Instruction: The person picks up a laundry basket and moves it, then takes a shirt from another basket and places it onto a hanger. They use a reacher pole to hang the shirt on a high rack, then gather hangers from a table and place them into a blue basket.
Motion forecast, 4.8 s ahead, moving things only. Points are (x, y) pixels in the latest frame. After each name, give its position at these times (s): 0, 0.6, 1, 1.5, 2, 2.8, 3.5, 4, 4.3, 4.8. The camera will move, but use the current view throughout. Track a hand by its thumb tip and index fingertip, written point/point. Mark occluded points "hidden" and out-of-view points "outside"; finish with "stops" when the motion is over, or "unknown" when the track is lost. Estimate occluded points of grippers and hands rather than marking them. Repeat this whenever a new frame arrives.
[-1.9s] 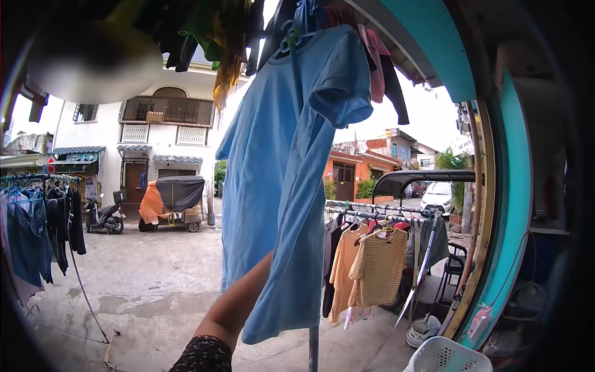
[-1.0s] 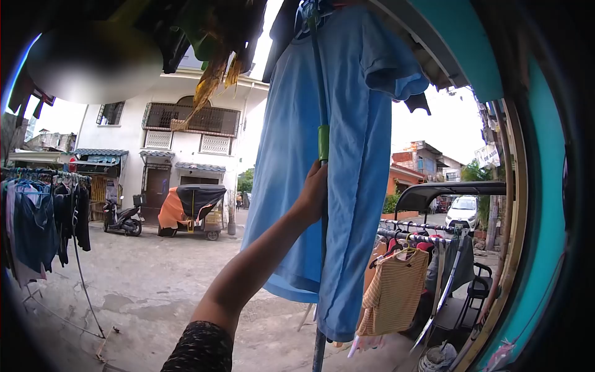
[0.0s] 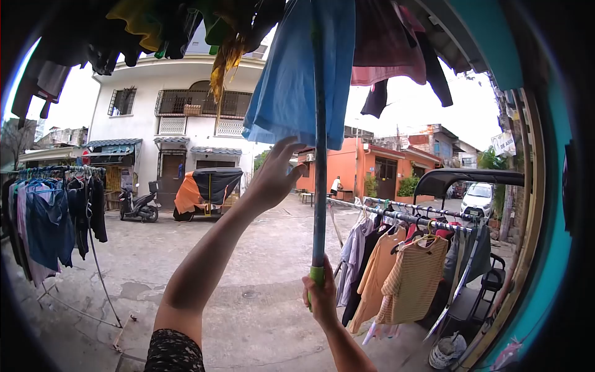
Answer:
blue T-shirt on a hanger: (302, 60) (311, 21) (321, 26) (356, 37) (349, 45) (328, 21) (314, 29) (316, 29) (311, 35) (297, 67)
blue and green reacher pole: (318, 65) (326, 69) (336, 80) (320, 92) (337, 66) (319, 40) (310, 37) (312, 30) (315, 35) (291, 115)
left hand: (303, 167)/(302, 146) (259, 178)/(262, 160) (247, 183)/(251, 167) (229, 201)/(235, 185) (230, 223)/(234, 211) (184, 225)/(187, 219) (187, 234)/(194, 229) (180, 245)/(184, 242) (184, 252)/(188, 249) (224, 279)/(225, 270)
right hand: (305, 280)/(322, 255) (323, 119)/(330, 101) (330, 68)/(332, 71) (316, 78)/(322, 70) (327, 100)/(329, 89) (311, 46)/(320, 37) (303, 57)/(306, 56) (306, 42)/(310, 44) (311, 50)/(315, 50) (273, 195)/(277, 184)

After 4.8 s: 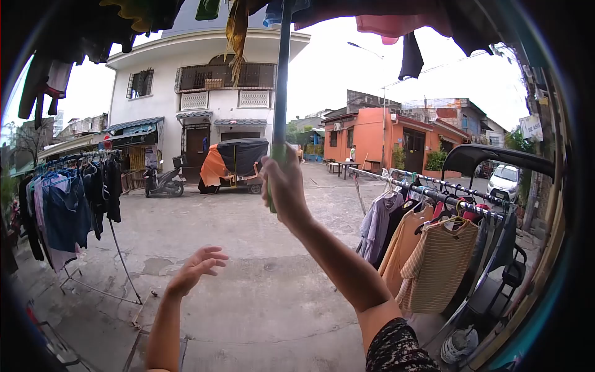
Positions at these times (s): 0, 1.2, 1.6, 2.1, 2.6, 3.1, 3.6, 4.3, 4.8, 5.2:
blue and green reacher pole: (284, 65) (330, 365) (387, 359) (422, 337) (418, 330) (418, 336) outside hidden hidden hidden
left hand: (215, 260)/(220, 250) (321, 346)/(332, 343) (393, 352)/(391, 348) (427, 338)/(426, 336) (423, 330)/(423, 332) (423, 340)/(424, 340) outside unknown
right hand: (265, 162)/(272, 150) outside unknown

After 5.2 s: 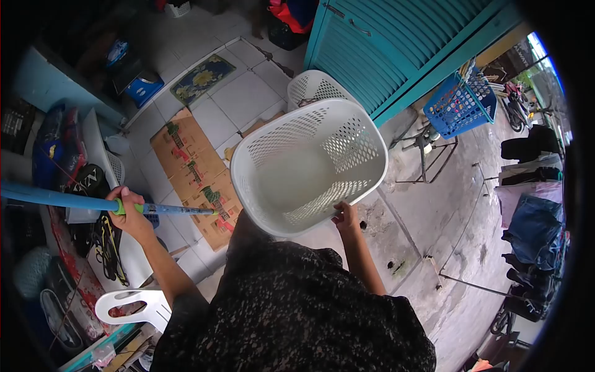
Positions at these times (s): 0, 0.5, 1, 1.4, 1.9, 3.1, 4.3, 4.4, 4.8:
blue and green reacher pole: (121, 206) (128, 111) (165, 96) (197, 79) (201, 71) (191, 280) outside outside outside
empty white laundry basket: (307, 167) (233, 95) (231, 67) (250, 61) (270, 49) (68, 12) hidden hidden hidden
left hand: (125, 189)/(122, 187) (135, 102)/(132, 102) (163, 88)/(165, 91) (196, 74)/(197, 79) (199, 66)/(201, 71) (171, 270)/(171, 272) outside outside outside
right hand: (337, 207)/(344, 197) (266, 105)/(272, 99) (255, 65)/(260, 62) (274, 54)/(275, 51) (295, 49)/(293, 44) unknown

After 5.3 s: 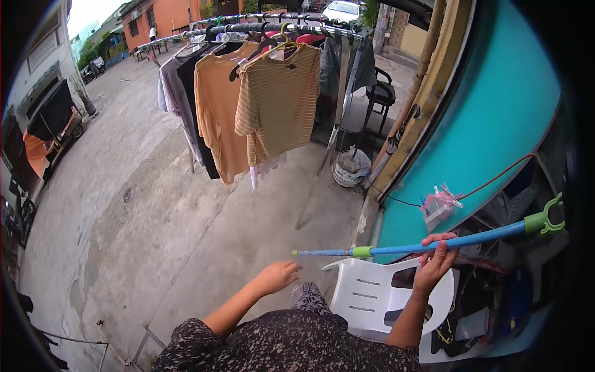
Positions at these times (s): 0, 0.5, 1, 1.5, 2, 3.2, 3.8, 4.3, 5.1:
blue and green reacher pole: (418, 247) (463, 198) (446, 156) (432, 141) (463, 119) (430, 147) (430, 147) (430, 147) hidden
left hand: (298, 277)/(300, 268) (335, 219)/(336, 216) (298, 203)/(297, 203) (283, 223)/(281, 225) (286, 225)/(284, 226) (275, 233)/(272, 233) (252, 241)/(252, 240) (178, 197)/(179, 194) (180, 51)/(184, 51)
right hand: (446, 240)/(443, 235) (481, 175)/(480, 174) (451, 133)/(453, 136) (438, 114)/(440, 118) (476, 87)/(477, 92) (430, 136)/(438, 133) (353, 179)/(352, 175) (281, 212)/(280, 213) (236, 174)/(237, 176)

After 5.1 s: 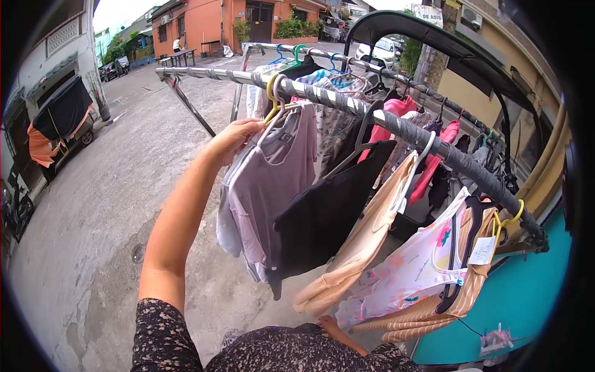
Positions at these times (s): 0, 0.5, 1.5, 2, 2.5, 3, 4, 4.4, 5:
gray T-shirt on a yellow hanger: (232, 205) (221, 168) (182, 152) (174, 142) stops
pale pink camisole on a hanger: (270, 181) (270, 181) (240, 187) (208, 169) (220, 151) (223, 159) (223, 158) (219, 163) (213, 158)
black sleeveless top on a hanger: (325, 219) (325, 219) (325, 219) (325, 219) (325, 219) (324, 217) (262, 179) (260, 188) (260, 188)
left hand: (260, 124)/(266, 124) (220, 102)/(229, 98) (180, 95)/(183, 93) (181, 112)/(197, 108) (198, 147)/(212, 148) (204, 154)/(215, 154) (210, 199)/(220, 204) (215, 219)/(221, 217) (218, 230)/(223, 230)
right hand: (320, 320)/(318, 318) (241, 289)/(237, 283) (226, 124)/(243, 106) (186, 96)/(196, 83) (259, 134)/(270, 112) (315, 183)/(320, 157) (248, 142)/(251, 122) (287, 131)/(309, 120) (413, 212)/(421, 201)

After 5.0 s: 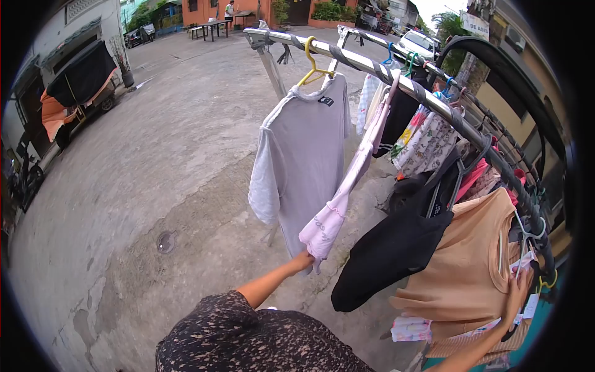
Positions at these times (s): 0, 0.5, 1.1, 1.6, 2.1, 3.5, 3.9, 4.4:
pale pink camisole on a hanger: (349, 186) (370, 190) (363, 183) (358, 191) (358, 191) hidden hidden hidden
black sleeveless top on a hanger: (400, 242) (400, 242) (400, 242) (400, 242) (411, 230) hidden hidden hidden
peach T-shirt on a hanger: (460, 265) (457, 273) (465, 283) (465, 283) (465, 283) hidden hidden hidden
white floral tank top on a hanger: (483, 321) (483, 321) (488, 311) (499, 299) (497, 310) hidden hidden hidden
left hand: (315, 258)/(316, 255) (319, 258)/(318, 259) (302, 266)/(302, 261) (294, 300)/(295, 290) (368, 267)/(366, 262) (459, 308)/(455, 310) outside outside
right hand: (515, 277)/(518, 268) (507, 263)/(507, 256) (528, 275)/(535, 275) (523, 303)/(525, 302) (492, 349)/(499, 345) outside outside unknown

